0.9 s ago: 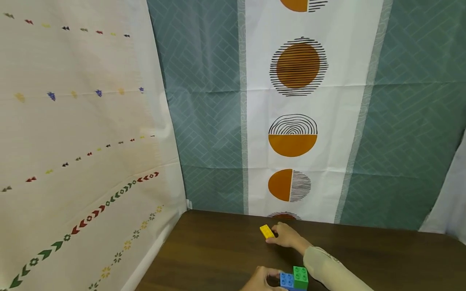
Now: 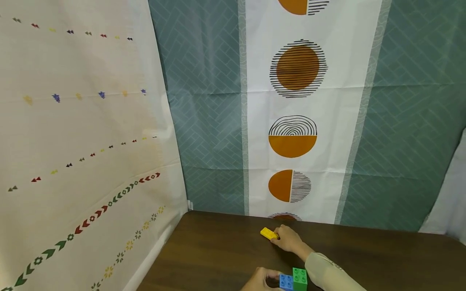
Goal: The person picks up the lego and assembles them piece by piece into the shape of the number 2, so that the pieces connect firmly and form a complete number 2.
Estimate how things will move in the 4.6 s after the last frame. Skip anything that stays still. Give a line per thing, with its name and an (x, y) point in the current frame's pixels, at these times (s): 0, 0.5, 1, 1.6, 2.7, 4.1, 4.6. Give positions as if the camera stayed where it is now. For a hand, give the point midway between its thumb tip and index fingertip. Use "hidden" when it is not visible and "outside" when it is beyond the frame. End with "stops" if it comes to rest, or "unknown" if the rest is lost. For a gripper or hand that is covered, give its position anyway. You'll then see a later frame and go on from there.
yellow flat lego brick: (269, 234) (278, 241) (288, 251) (291, 254) (294, 266) stops
right hand: (271, 240) (281, 246) (290, 257) (294, 260) (297, 268) stops

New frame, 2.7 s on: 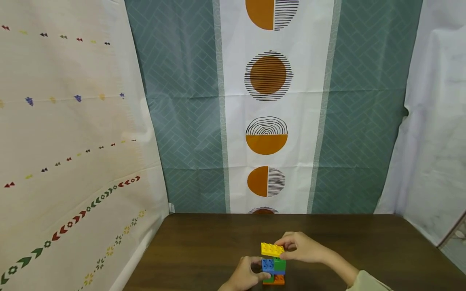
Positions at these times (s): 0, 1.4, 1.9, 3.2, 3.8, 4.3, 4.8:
yellow flat lego brick: (272, 250) (274, 251) (274, 250) (272, 247) (270, 228) (269, 223) (264, 220)
green, blue and orange lego stack: (274, 269) (275, 268) (276, 267) (276, 265) (271, 251) (271, 246) (267, 241)
left hand: (269, 270) (271, 267) (271, 267) (272, 266) (268, 250) (267, 251) (264, 248)
right hand: (275, 252) (277, 253) (277, 253) (274, 248) (273, 227) (274, 222) (272, 221)

